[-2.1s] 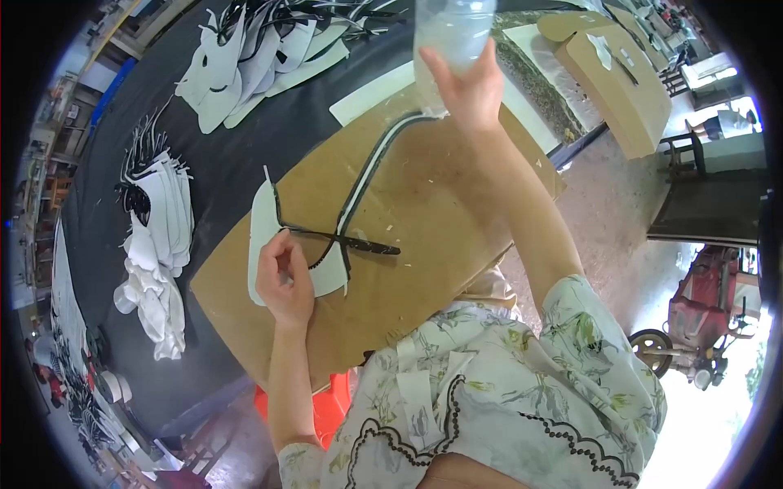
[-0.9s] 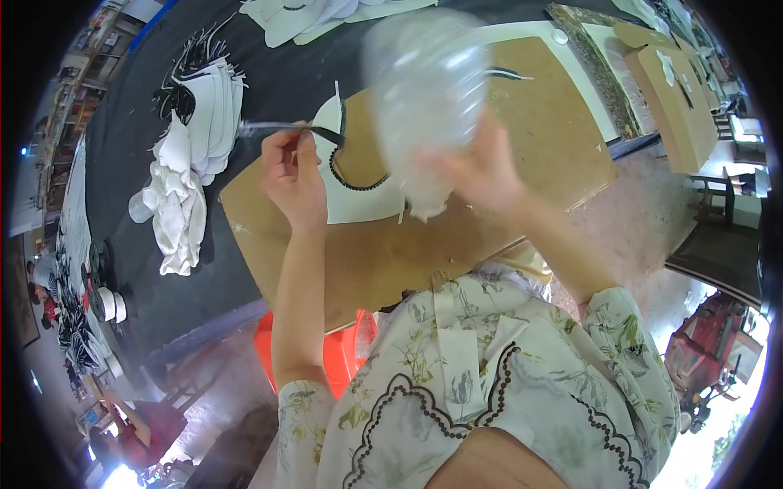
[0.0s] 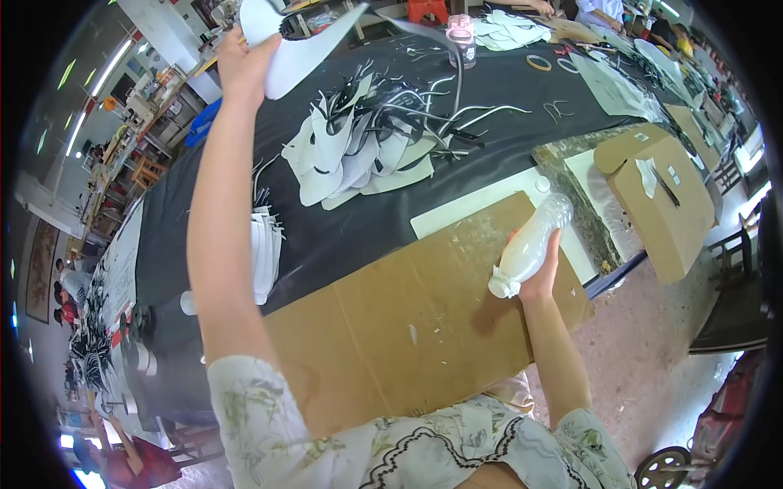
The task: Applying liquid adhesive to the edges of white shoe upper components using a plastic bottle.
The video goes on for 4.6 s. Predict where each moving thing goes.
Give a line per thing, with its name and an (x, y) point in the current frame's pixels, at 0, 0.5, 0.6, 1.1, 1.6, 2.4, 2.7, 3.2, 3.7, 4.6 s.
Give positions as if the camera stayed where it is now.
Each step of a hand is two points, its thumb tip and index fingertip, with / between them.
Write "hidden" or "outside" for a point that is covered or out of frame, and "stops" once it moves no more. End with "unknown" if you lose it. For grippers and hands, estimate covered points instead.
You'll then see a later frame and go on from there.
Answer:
clear plastic glue bottle: (531, 244) (533, 234) (534, 229) (522, 236) (535, 244) (543, 240) (540, 238) (589, 234) (600, 235) (520, 217)
white shoe upper with black straps: hidden hidden hidden hidden hidden (257, 252) (259, 254) (153, 174) (411, 346) (427, 366)
crumpled white cloth: (221, 318) (221, 318) (221, 318) (214, 297) (448, 303) (197, 318) (206, 330) stops
left hand: (276, 48)/(256, 33) (360, 313)/(333, 277) (363, 311)/(333, 273) (209, 329)/(190, 323) (427, 339)/(435, 303) (217, 328)/(195, 315) (249, 259)/(236, 245) (162, 202)/(152, 176) (383, 309)/(373, 289) (406, 297)/(408, 278)
right hand: (560, 230)/(526, 223) (561, 223)/(534, 210) (559, 220)/(531, 207) (553, 227)/(517, 212) (567, 237)/(536, 221) (567, 228)/(536, 218) (570, 225)/(534, 215) (621, 224)/(592, 203) (638, 233)/(607, 206) (512, 214)/(517, 190)

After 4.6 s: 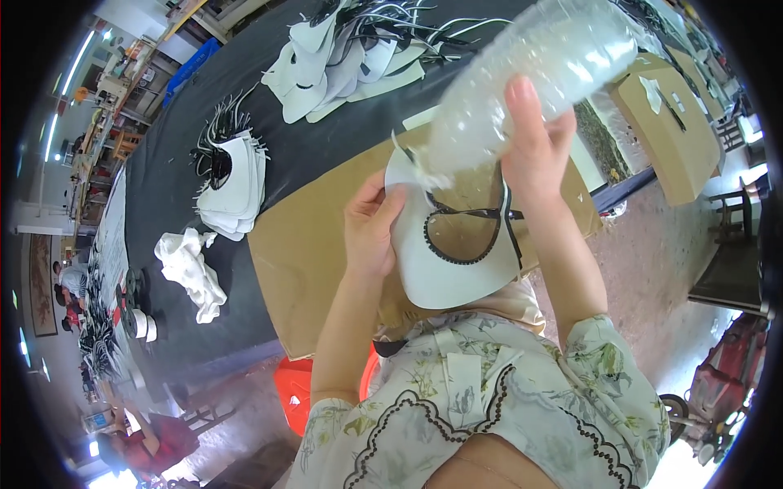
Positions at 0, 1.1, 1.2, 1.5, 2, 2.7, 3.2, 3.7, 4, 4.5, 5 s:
clear plastic glue bottle: (526, 83) (532, 115) (518, 120) (465, 167) (464, 128) (557, 170) (451, 96) (463, 104) (500, 99) (526, 138) (560, 161)
white shoe upper with black straps: (431, 271) (378, 268) (378, 268) (394, 268) (392, 250) (349, 215) (365, 196) (364, 171) (365, 173) (356, 167) (343, 166)
left hand: (402, 189)/(403, 169) (347, 203)/(345, 197) (345, 207)/(343, 201) (394, 200)/(387, 188) (377, 192)/(374, 194) (391, 199)/(388, 193) (431, 221)/(416, 196) (424, 217)/(400, 180) (428, 219)/(409, 178) (413, 206)/(393, 170) (393, 187)/(378, 160)
right hand: (517, 75)/(520, 59) (557, 90)/(529, 83) (543, 88)/(509, 87) (457, 130)/(441, 149) (454, 96)/(431, 115) (566, 129)/(533, 148) (454, 74)/(452, 68) (457, 94)/(463, 79) (490, 95)/(498, 72) (522, 137)/(528, 109) (588, 144)/(569, 129)

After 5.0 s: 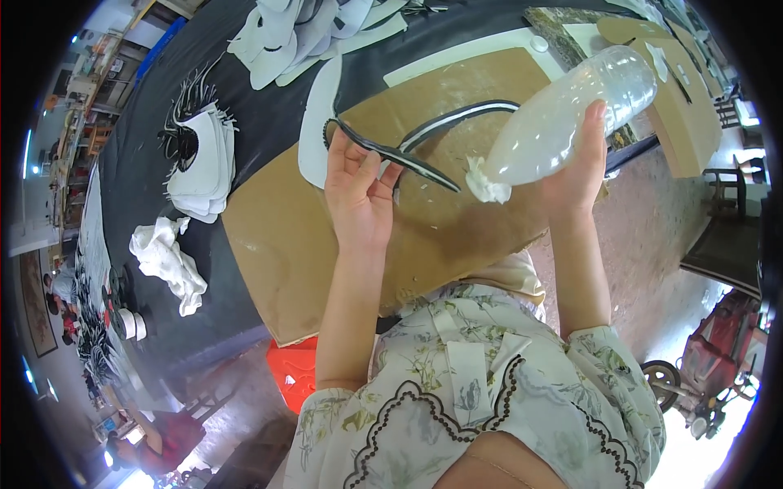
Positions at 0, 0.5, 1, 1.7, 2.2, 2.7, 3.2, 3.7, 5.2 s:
clear plastic glue bottle: (565, 120) (545, 65) (521, 86) (477, 171) (535, 81) (540, 109) (559, 94) (550, 96) (451, 69)
white shoe upper with black straps: (316, 132) (331, 123) (313, 124) (324, 128) (329, 128) (330, 127) (311, 174) (306, 203) (305, 219)
left hand: (373, 152)/(354, 122) (409, 154)/(397, 128) (372, 145)/(364, 121) (402, 149)/(403, 137) (403, 154)/(405, 143) (381, 126)/(382, 115) (368, 177)/(366, 157) (369, 166)/(354, 144) (360, 237)/(362, 227)
right hand: (599, 104)/(574, 86) (525, 69)/(528, 46) (550, 59)/(512, 52) (505, 113)/(445, 142) (545, 71)/(536, 51) (559, 102)/(551, 89) (575, 85)/(573, 74) (564, 90)/(561, 77) (437, 117)/(471, 76)

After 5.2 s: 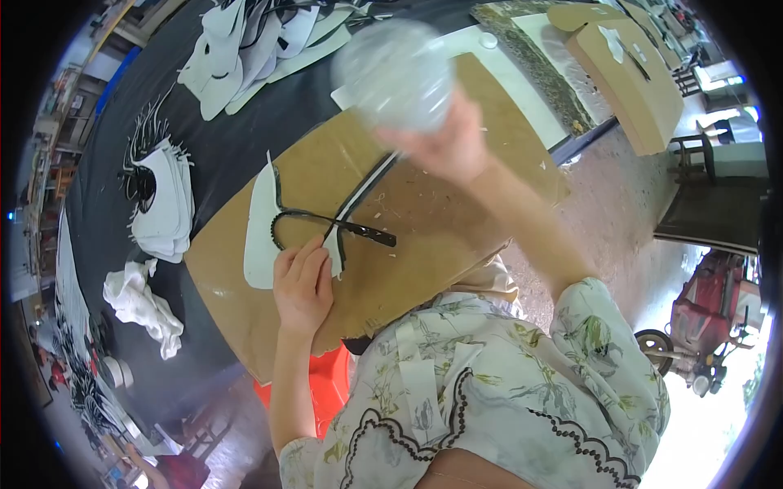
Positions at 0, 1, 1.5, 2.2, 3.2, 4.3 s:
clear plastic glue bottle: (395, 79) (547, 74) (489, 81) (333, 150) (537, 87) (500, 104)
white shoe upper with black straps: (267, 251) (265, 252) (268, 267) (294, 272) (275, 258) hidden
left hand: (325, 261)/(325, 252) (318, 261)/(313, 254) (359, 253)/(356, 245) (285, 236)/(266, 227) (253, 236)/(230, 216) (279, 196)/(226, 150)
right hand: (386, 131)/(416, 84) (491, 84)/(530, 60) (477, 84)/(504, 61) (322, 215)/(338, 161) (568, 77)/(524, 60) (536, 99)/(488, 87)

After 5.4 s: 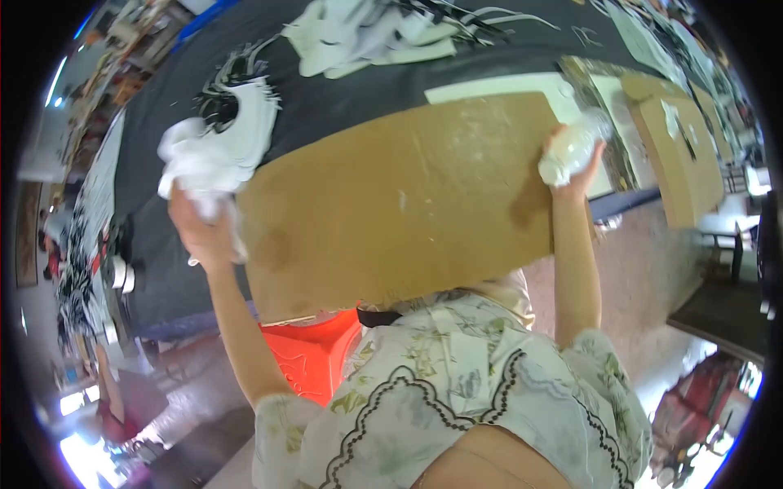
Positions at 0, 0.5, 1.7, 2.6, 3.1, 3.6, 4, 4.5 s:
clear plastic glue bottle: (574, 147) (570, 160) (584, 151) (617, 157) (631, 145) (583, 127) (535, 108) (554, 91)
white shoe upper with black straps: hidden hidden (263, 116) (258, 124) (310, 65) (411, 238) (412, 234) (429, 222)
crumpled white cloth: (199, 171) (435, 148) (197, 211) (189, 237) stops
left hand: (211, 195)/(189, 181) (440, 143)/(429, 120) (205, 176)/(176, 175) (263, 127)/(245, 124) (329, 105)/(318, 57) (409, 178)/(391, 144) (416, 159)/(414, 151) (404, 141)/(412, 130)
right hand: (605, 144)/(566, 124) (602, 157)/(571, 133) (613, 149)/(584, 129) (649, 159)/(615, 131) (665, 164)/(638, 120) (642, 133)/(594, 98) (571, 98)/(535, 85) (581, 87)/(575, 69)

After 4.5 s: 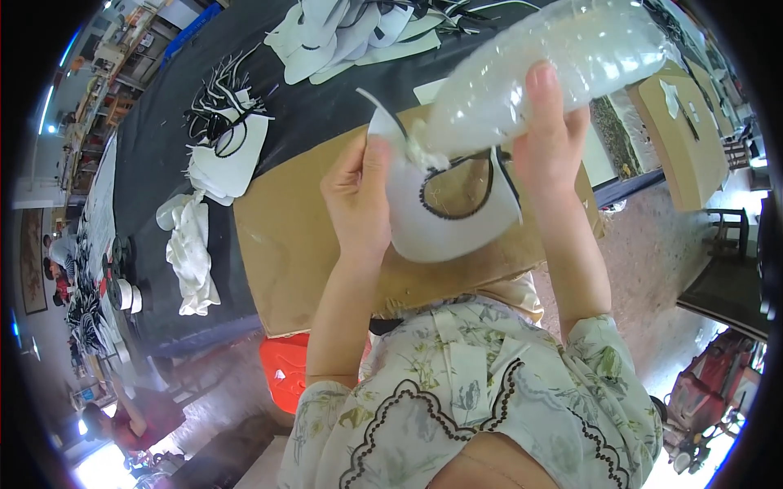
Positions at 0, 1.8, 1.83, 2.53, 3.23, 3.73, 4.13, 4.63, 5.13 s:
clear plastic glue bottle: (538, 76) (507, 123) (503, 119) (430, 91) (549, 94) (571, 70) (561, 91) (556, 80) (486, 153)
white shoe upper with black straps: (418, 226) (360, 228) (356, 225) (371, 144) (370, 111) (362, 106) (357, 92) (342, 72) (337, 56)
left hand: (382, 146)/(391, 132) (333, 186)/(297, 157) (335, 181)/(299, 148) (407, 193)/(407, 183) (427, 141)/(428, 124) (431, 147)/(424, 114) (410, 136)/(395, 97) (399, 124)/(379, 86) (389, 108)/(374, 73)
right hand: (567, 70)/(559, 50) (519, 81)/(478, 95) (518, 73)/(470, 90) (441, 33)/(381, 68) (583, 82)/(552, 66) (579, 61)/(569, 44) (587, 76)/(566, 60) (581, 61)/(562, 51) (518, 97)/(454, 112)

